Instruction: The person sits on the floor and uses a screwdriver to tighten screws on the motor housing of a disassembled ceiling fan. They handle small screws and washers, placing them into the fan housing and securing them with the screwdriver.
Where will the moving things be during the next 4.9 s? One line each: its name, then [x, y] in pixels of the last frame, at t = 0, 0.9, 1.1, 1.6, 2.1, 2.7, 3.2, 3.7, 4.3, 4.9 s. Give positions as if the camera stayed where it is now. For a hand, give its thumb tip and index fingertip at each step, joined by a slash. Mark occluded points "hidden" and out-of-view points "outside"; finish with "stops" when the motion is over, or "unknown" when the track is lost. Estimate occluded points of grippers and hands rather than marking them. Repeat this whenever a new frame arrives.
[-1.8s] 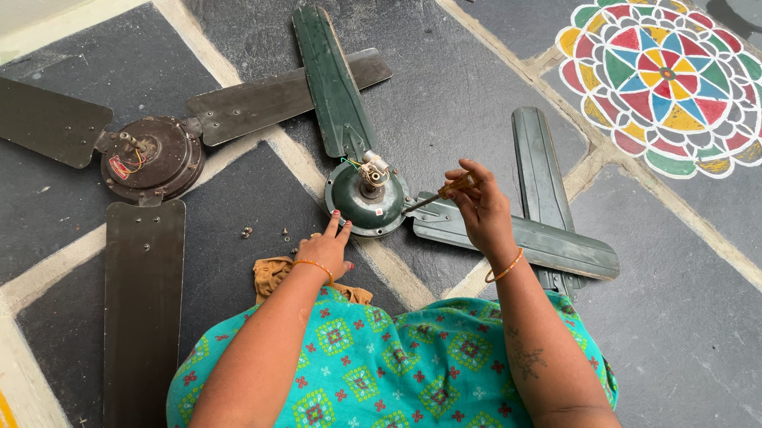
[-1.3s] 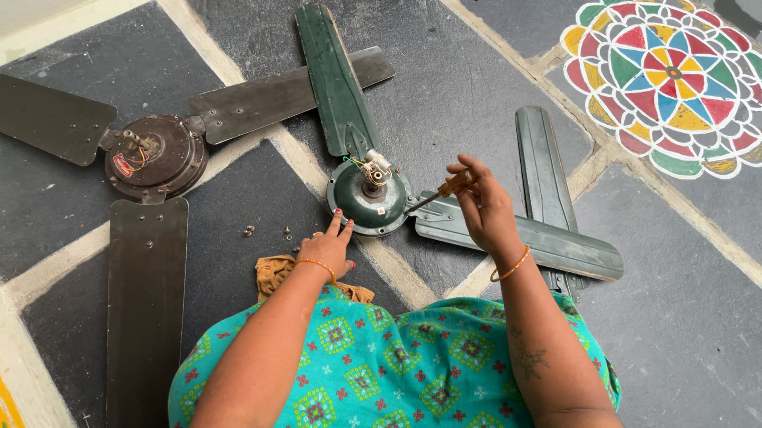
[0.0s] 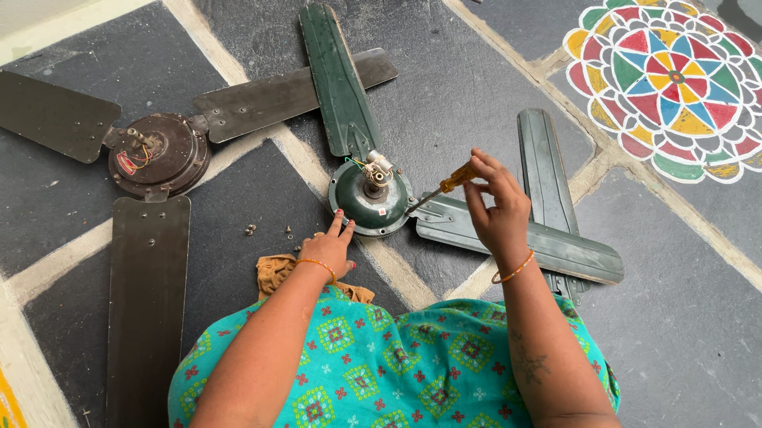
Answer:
right hand: [466, 181]/[470, 161] [460, 180]/[469, 165] [458, 179]/[475, 168] [458, 180]/[469, 169] [463, 184]/[472, 166] [462, 182]/[485, 183] [451, 190]/[456, 165] stops

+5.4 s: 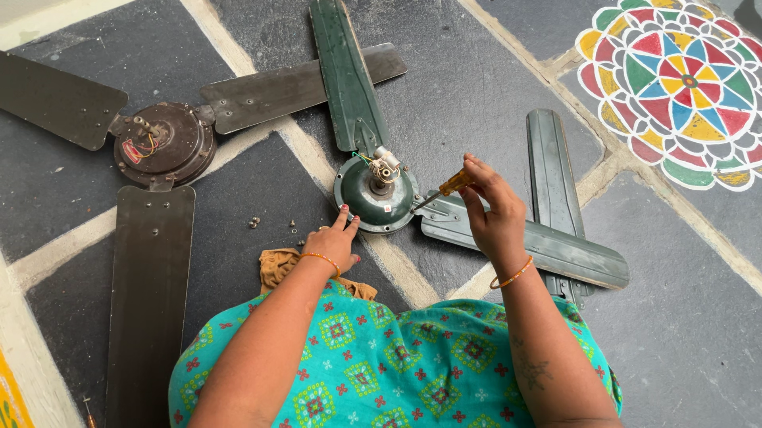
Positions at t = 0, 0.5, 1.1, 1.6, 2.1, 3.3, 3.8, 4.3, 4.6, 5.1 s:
right hand: [462, 187]/[466, 163] [459, 186]/[474, 171] [460, 181]/[489, 183] [465, 188]/[474, 167] [466, 187]/[475, 167] [458, 183]/[468, 163] [453, 184]/[470, 168] [449, 191]/[463, 182] [455, 186]/[470, 181] [452, 192]/[472, 196]

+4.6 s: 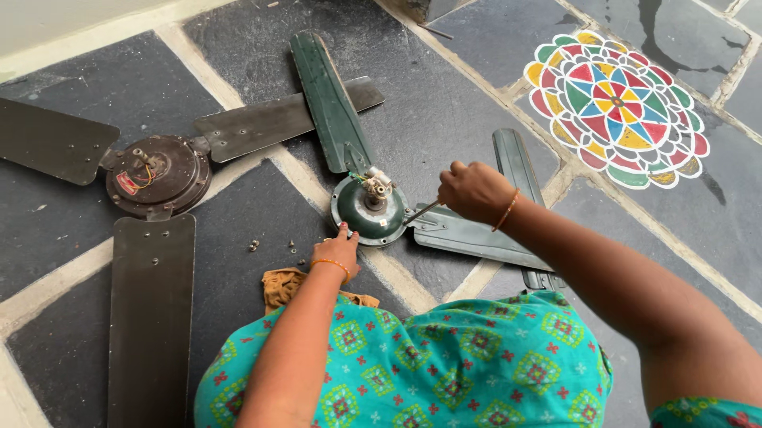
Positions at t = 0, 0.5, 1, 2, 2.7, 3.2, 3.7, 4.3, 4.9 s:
screwdriver with amber handle: [435, 204] [428, 210] [426, 209] [419, 210] [425, 206] [422, 204] [433, 205] stops
right hand: [447, 198]/[459, 193] [444, 204]/[462, 206] [440, 196]/[447, 198] [429, 200]/[440, 199] [439, 194]/[442, 193] [431, 193]/[440, 194] [440, 199]/[457, 197] [443, 184]/[450, 190] [442, 193]/[448, 191]

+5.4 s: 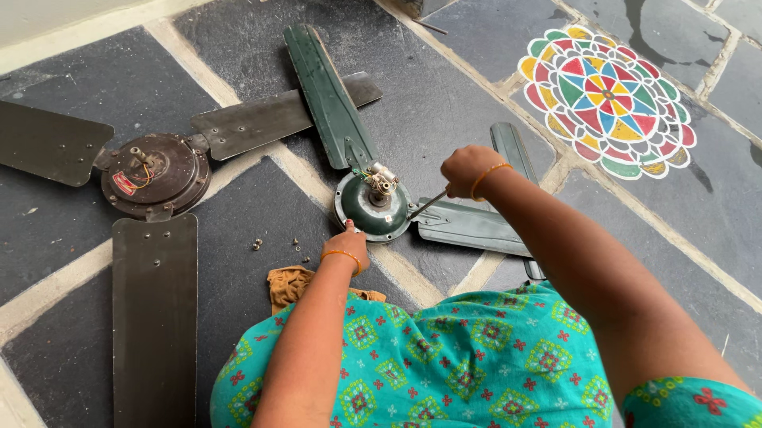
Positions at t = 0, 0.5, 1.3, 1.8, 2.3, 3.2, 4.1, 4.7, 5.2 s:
screwdriver with amber handle: [442, 195] [421, 202] [431, 234] [457, 241] [464, 210] [469, 209] [475, 177] [472, 181] [459, 186]
left hand: [358, 260]/[358, 239] [356, 259]/[357, 240] [356, 259]/[355, 242] [361, 270]/[355, 248] [354, 273]/[347, 251] [365, 289]/[366, 269] [375, 292]/[377, 271] stops
right hand: [450, 197]/[460, 187] [424, 192]/[427, 193] [430, 224]/[441, 216] [469, 242]/[478, 235] [480, 222]/[483, 211] [482, 216]/[487, 207] [488, 192]/[492, 183] [483, 193]/[486, 184] [477, 185]/[486, 175]

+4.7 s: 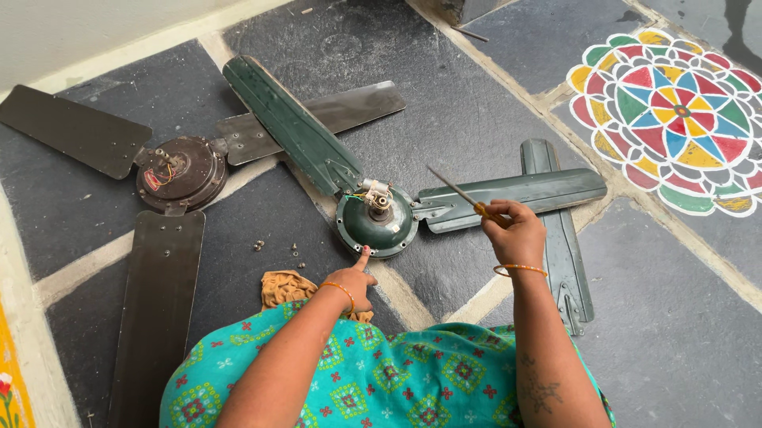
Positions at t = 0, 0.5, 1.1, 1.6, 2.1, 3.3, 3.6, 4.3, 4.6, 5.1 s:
screwdriver with amber handle: [475, 204] [459, 210] [452, 209] [447, 211] [446, 207] [431, 196] [427, 195] [433, 200] [438, 203] [443, 205]
left hand: [366, 309]/[377, 285] [365, 309]/[377, 285] [364, 307]/[376, 284] [364, 308]/[375, 285] [363, 308]/[375, 284] [364, 306]/[374, 284] [365, 306]/[374, 284] [347, 295]/[364, 281] [346, 292]/[362, 281] [356, 299]/[374, 285]
right hand: [485, 219]/[491, 209] [478, 210]/[490, 199] [463, 200]/[475, 185] [456, 199]/[468, 185] [454, 195]/[465, 177] [442, 193]/[433, 163] [435, 186]/[429, 166] [439, 186]/[444, 163] [439, 192]/[457, 171] [440, 193]/[465, 188]

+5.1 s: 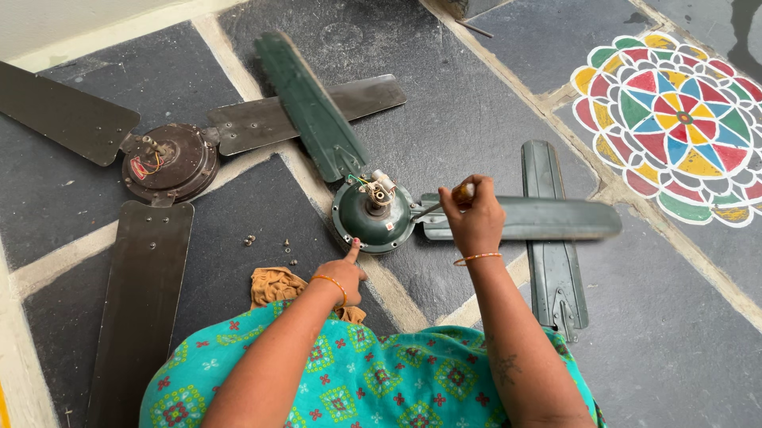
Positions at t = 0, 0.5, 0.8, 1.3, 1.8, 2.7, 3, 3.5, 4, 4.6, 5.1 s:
screwdriver with amber handle: [443, 202] [453, 192] [454, 190] [451, 192] [451, 190] [445, 189] [443, 190] [444, 190] [446, 191] [453, 192] [452, 191]
right hand: [441, 189]/[467, 185] [454, 182]/[480, 169] [460, 181]/[481, 163] [457, 183]/[474, 161] [457, 182]/[475, 160] [456, 180]/[471, 147] [454, 181]/[460, 153] [447, 178]/[463, 163] [451, 177]/[470, 163] [458, 174]/[487, 175] [456, 176]/[487, 162]

